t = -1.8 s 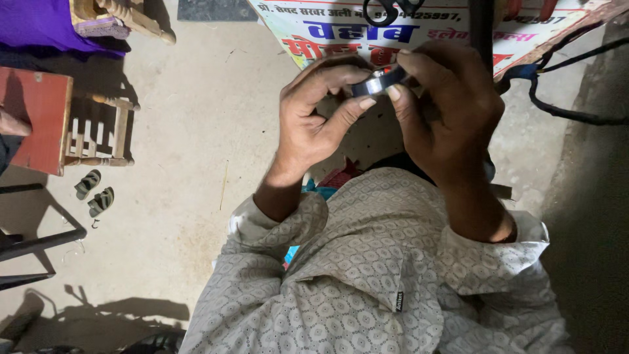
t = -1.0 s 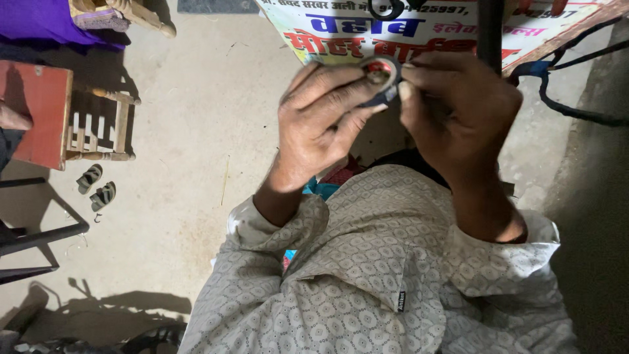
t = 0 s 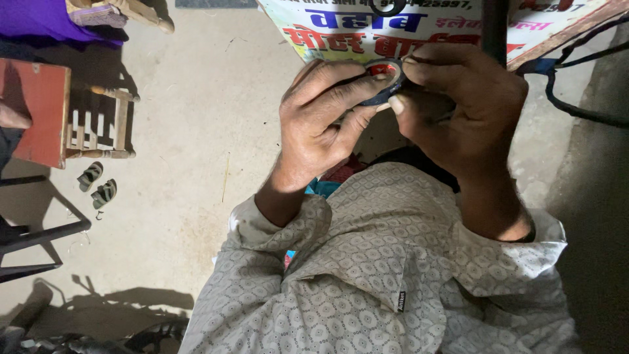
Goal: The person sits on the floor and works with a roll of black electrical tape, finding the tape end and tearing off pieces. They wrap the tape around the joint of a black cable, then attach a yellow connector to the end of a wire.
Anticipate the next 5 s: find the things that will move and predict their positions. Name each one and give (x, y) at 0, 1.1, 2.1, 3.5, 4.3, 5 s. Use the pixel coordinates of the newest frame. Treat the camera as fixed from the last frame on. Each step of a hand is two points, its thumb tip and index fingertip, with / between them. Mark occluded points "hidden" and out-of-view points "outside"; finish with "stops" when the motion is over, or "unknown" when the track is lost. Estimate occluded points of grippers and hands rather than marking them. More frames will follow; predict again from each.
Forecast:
black electrical tape roll: (381, 82) (370, 78) (365, 89) (363, 88) (362, 58) (369, 48)
left hand: (383, 106)/(380, 80) (373, 96)/(364, 70) (374, 100)/(373, 75) (369, 103)/(367, 78) (357, 82)/(349, 58) (359, 73)/(346, 53)
right hand: (396, 97)/(414, 69) (391, 87)/(400, 75) (399, 83)/(400, 71) (394, 79)/(406, 72) (389, 78)/(401, 48) (369, 72)/(389, 48)

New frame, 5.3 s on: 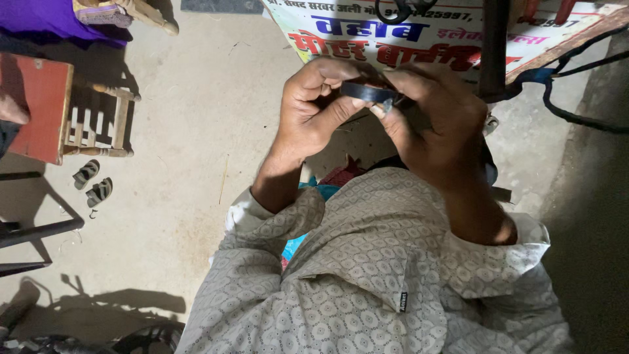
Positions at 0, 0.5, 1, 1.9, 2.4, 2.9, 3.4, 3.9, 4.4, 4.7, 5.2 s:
black electrical tape roll: (371, 90) (391, 90) (391, 78) (401, 71) (418, 59) (615, 87) outside outside outside outside outside
small shiny scrap of tape: (386, 104) (379, 95) (365, 82) (339, 59) hidden hidden hidden hidden hidden outside outside
left hand: (362, 100)/(356, 82) (374, 111)/(371, 78) (321, 67)/(330, 63) (298, 49)/(344, 70) (360, 50)/(361, 25) (528, 65)/(517, 11) outside outside outside outside outside
right hand: (382, 106)/(396, 76) (388, 102)/(406, 85) (404, 95)/(414, 81) (405, 88)/(428, 75) (420, 77)/(445, 61) (612, 95)/outside outside outside outside outside outside

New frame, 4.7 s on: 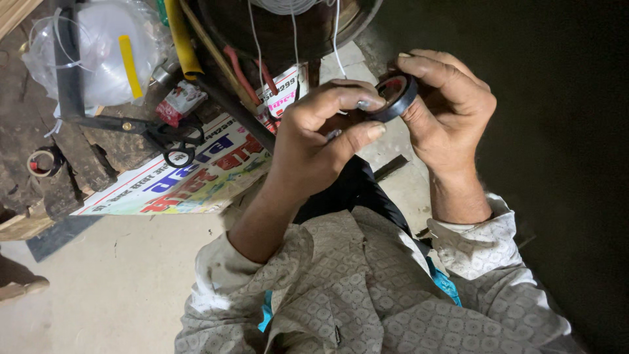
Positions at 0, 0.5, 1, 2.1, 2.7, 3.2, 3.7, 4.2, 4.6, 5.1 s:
black electrical tape roll: (391, 97) (397, 102) (403, 98) (403, 101) (400, 93) (387, 98) (391, 102) (392, 93) (389, 99) (405, 98)
small shiny scrap of tape: (363, 103) (378, 102) (384, 103) (380, 106) (372, 104) (362, 103) (369, 105) (363, 107) (369, 110) (378, 114)
left hand: (377, 128)/(373, 106) (391, 139)/(388, 108) (395, 135)/(396, 106) (403, 129)/(393, 120) (388, 131)/(383, 112) (383, 123)/(378, 105) (388, 128)/(385, 110) (375, 128)/(376, 111) (376, 123)/(378, 108) (395, 142)/(394, 113)
right hand: (387, 95)/(404, 65) (396, 92)/(408, 70) (400, 92)/(415, 73) (406, 95)/(414, 73) (401, 89)/(412, 65) (397, 90)/(403, 76) (400, 88)/(407, 67) (392, 92)/(401, 67) (393, 87)/(405, 67) (404, 84)/(418, 63)

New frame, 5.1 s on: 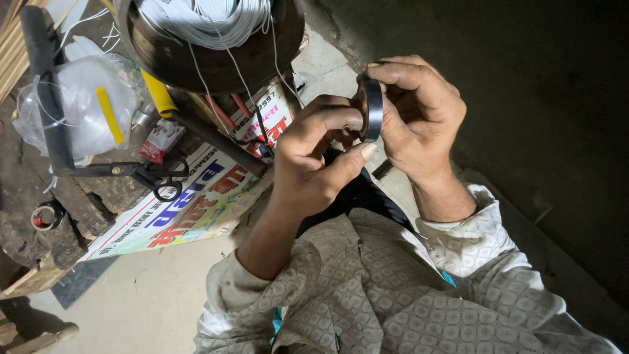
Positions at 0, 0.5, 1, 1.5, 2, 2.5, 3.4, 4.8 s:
small shiny scrap of tape: (348, 128) (351, 124) (355, 120) (354, 118) (352, 122) (349, 119) (347, 114) (356, 127)
right hand: (366, 97)/(375, 76) (370, 97)/(379, 72) (371, 94)/(380, 81) (374, 96)/(380, 91) (371, 105)/(381, 91) (371, 99)/(379, 83) (369, 98)/(370, 81) (369, 109)/(369, 84)

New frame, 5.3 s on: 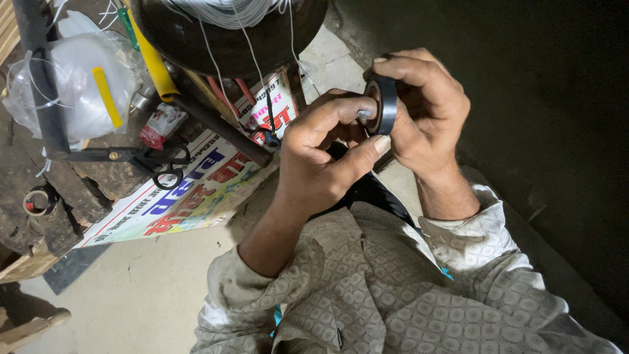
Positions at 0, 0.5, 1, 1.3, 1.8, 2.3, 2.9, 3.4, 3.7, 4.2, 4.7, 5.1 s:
black electrical tape roll: (381, 104) (383, 102) (382, 103) (381, 104) (378, 104) (387, 106) (394, 102) stops
small shiny scrap of tape: (363, 114) (367, 106) (364, 105) (363, 105) (360, 109) (369, 111) (378, 103) stops
left hand: (382, 144)/(372, 116) (382, 139)/(374, 107) (384, 143)/(374, 109) (384, 141)/(373, 109) (379, 139)/(371, 113) (383, 140)/(378, 118) (379, 140)/(389, 108) (386, 132)/(384, 107) (379, 138)/(387, 107) (388, 135)/(390, 110) (392, 137)/(389, 110) (383, 138)/(386, 113)
right hand: (383, 96)/(381, 70) (381, 92)/(382, 76) (381, 94)/(378, 80) (380, 96)/(375, 81) (380, 97)/(376, 84) (387, 94)/(391, 82) (389, 89)/(394, 80) (394, 88)/(394, 80) (393, 88)/(395, 79) stops

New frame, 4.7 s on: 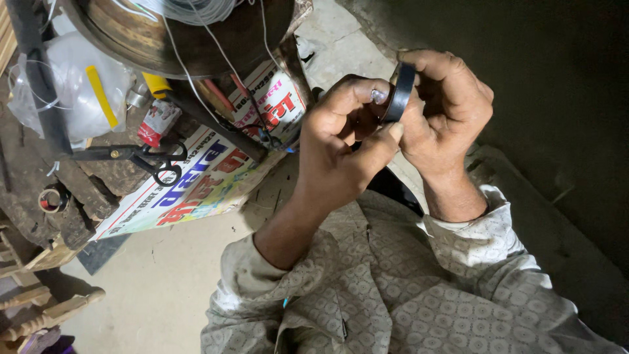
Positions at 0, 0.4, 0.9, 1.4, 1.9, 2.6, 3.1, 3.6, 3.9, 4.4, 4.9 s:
black electrical tape roll: (399, 93) (396, 93) (402, 90) (400, 94) (404, 94) (402, 97) (438, 100) (446, 134) (442, 140) (470, 128) (482, 107)
small shiny scrap of tape: (377, 95) (375, 96) (385, 95) (379, 100) (382, 102) (385, 101) (374, 102) (381, 105) (384, 109) (388, 114) (392, 102)
left hand: (394, 133)/(391, 104) (385, 134)/(388, 107) (394, 130)/(394, 100) (393, 128)/(390, 106) (400, 129)/(391, 105) (391, 136)/(389, 107) (371, 114)/(382, 94) (375, 113)/(378, 99) (378, 111)/(379, 103) (388, 115)/(366, 88) (383, 108)/(367, 93)
right hand: (405, 77)/(406, 69) (400, 76)/(403, 65) (400, 75)/(402, 68) (403, 81)/(403, 70) (406, 83)/(407, 68) (402, 87)/(408, 54) (439, 88)/(426, 68) (444, 120)/(430, 97) (438, 124)/(431, 101) (458, 122)/(450, 96) (474, 98)/(449, 92)

